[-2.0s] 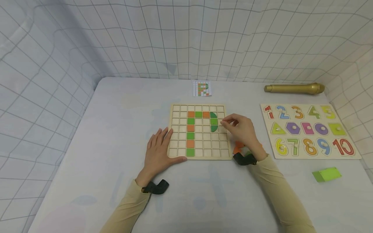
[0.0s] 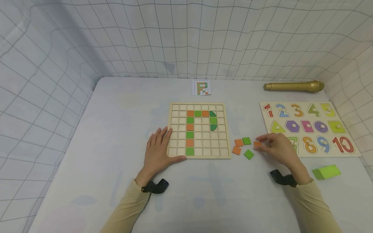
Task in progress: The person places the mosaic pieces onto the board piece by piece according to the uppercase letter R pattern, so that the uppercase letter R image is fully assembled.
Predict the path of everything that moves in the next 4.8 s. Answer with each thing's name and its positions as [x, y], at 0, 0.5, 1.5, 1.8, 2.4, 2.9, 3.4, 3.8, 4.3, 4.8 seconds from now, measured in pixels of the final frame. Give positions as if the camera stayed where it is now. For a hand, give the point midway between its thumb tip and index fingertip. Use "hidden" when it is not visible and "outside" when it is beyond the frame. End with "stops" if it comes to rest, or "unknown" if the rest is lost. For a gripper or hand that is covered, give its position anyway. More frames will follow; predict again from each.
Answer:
orange square tile: [257, 145] [257, 146] [221, 124] [208, 124] [206, 128] stops
right hand: [251, 144] [250, 146] [215, 125] [202, 125] [200, 127] [200, 128] [212, 117] [231, 118] [239, 129] [238, 138]

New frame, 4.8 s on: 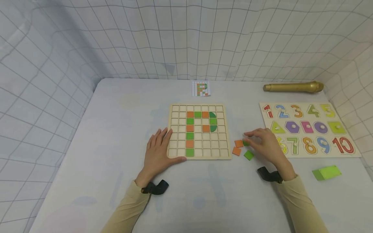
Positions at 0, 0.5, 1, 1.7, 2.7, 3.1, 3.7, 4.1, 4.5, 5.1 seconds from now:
green square tile: [246, 142] [247, 142] [247, 142] [245, 138] [199, 127] stops
right hand: [238, 139] [239, 143] [240, 143] [239, 140] [194, 127] [192, 127] [192, 129] [193, 128] [208, 123] [230, 128]

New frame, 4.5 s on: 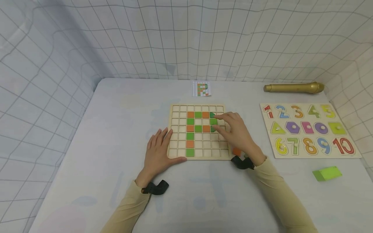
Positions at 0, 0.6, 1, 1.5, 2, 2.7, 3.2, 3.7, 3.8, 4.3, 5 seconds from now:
orange square tile: [239, 144] [239, 144] [239, 144] [239, 144] [239, 143] [240, 145] [216, 132] [200, 135] stops
right hand: [208, 123] [231, 128] [233, 133] [232, 139] [231, 143] [232, 146] [209, 134] [193, 135] stops

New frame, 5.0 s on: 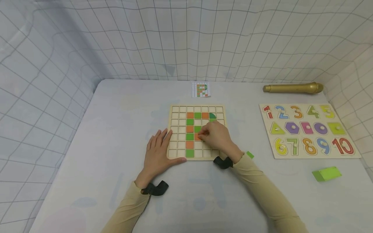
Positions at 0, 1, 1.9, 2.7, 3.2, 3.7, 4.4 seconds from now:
green square tile: [250, 155] [250, 155] [250, 155] [248, 155] [242, 146] [213, 141] [206, 145]
right hand: [193, 137] [223, 126] [241, 151] [241, 155] [236, 147] [209, 143] [200, 143]

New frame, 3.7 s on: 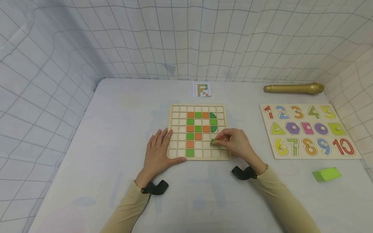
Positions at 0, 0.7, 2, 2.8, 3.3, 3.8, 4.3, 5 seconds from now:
green square tile: [213, 141] [207, 144] stops
orange square tile: [236, 152] [236, 152] [236, 152] [236, 152] [236, 152] [237, 152] [234, 152] [216, 152]
right hand: [209, 142] [201, 143] [209, 137] [231, 145] [230, 151] [230, 154] [227, 154] [209, 154]

